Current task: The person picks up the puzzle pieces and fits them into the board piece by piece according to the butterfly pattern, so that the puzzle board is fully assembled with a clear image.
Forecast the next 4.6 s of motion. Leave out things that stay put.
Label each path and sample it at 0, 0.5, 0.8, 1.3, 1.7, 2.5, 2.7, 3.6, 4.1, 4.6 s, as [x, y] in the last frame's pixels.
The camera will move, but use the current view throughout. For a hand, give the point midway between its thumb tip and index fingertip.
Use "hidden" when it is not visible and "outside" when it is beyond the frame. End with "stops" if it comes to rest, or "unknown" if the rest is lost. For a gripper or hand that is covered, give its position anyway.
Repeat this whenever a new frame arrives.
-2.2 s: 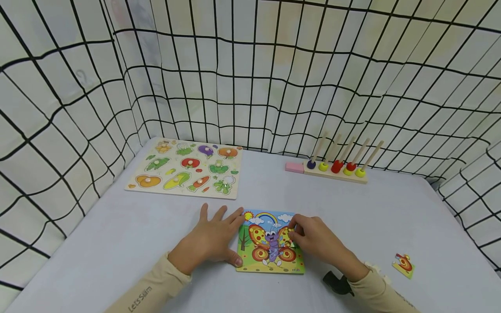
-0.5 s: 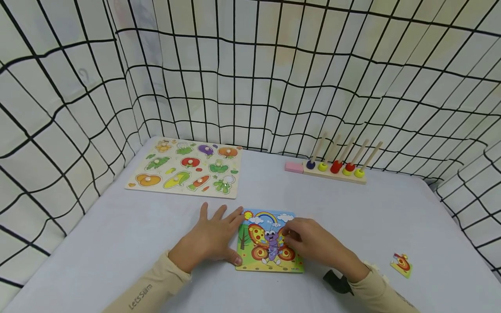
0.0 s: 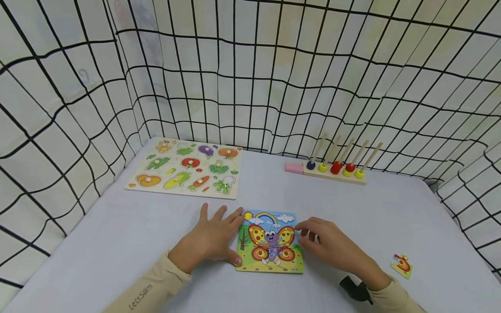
right hand: [285, 235] [308, 233] [316, 234] [321, 238] [319, 244] [315, 250] [317, 251] [317, 249] [323, 242] [324, 236]

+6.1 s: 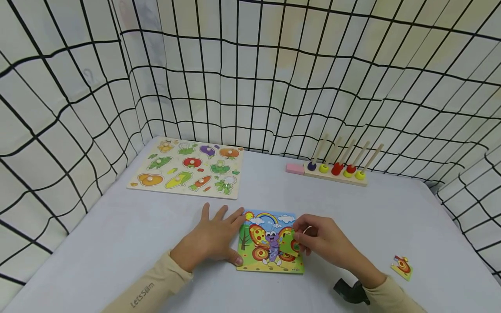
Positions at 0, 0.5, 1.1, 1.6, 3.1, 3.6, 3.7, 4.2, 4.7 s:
green puzzle piece: [290, 243] [272, 246] [257, 249] [253, 253] [249, 255] [249, 255] [249, 255] [250, 255] [252, 253]
right hand: [282, 233] [264, 235] [250, 238] [244, 241] [240, 246] [242, 250] [243, 252] [247, 259] [264, 253]

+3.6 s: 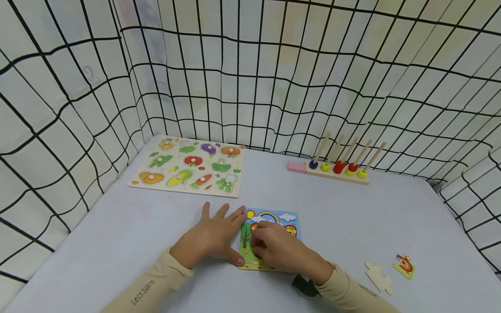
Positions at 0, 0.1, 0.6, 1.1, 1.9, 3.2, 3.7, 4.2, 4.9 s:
right hand: [243, 249] [244, 251] [248, 258] [266, 252] [324, 240] [378, 252] [383, 256] [365, 269] [360, 271]

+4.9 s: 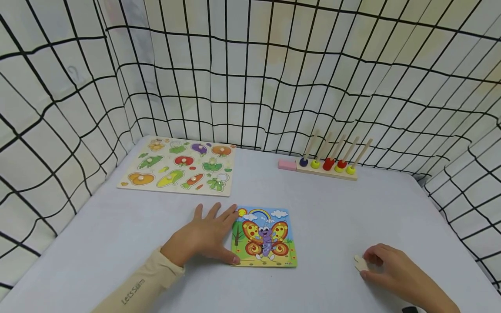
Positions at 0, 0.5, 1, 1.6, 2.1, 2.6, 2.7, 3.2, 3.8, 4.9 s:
purple butterfly body puzzle piece: [363, 265] [372, 260] [374, 262] [366, 254] [344, 251] [316, 249] [312, 247] [291, 246] [275, 246] [266, 247]
right hand: [349, 265] [362, 258] [360, 256] [353, 249] [328, 238] [309, 239] [306, 240] [288, 242] [273, 244] [260, 246]

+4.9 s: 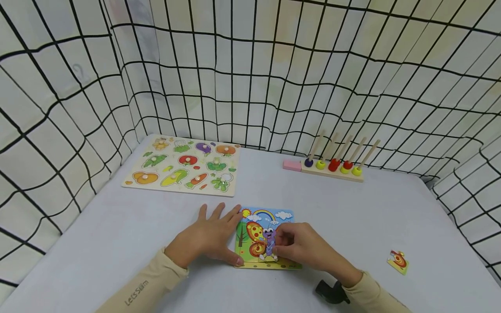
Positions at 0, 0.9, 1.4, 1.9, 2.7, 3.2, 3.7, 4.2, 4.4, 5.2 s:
right hand: [264, 248] [264, 250] [263, 251] [263, 251] [295, 235] [344, 232] [379, 241] [382, 252] [379, 257] [380, 259]

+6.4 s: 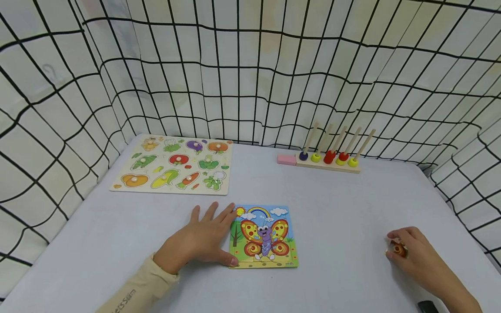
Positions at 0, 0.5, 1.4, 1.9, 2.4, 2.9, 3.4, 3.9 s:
orange lower wing puzzle piece: [398, 249] [397, 248] [397, 249] [397, 249] [389, 245] [360, 243] [332, 249] [305, 250]
right hand: [376, 245] [381, 245] [378, 248] [378, 245] [384, 237] [354, 235] [324, 242] [297, 243]

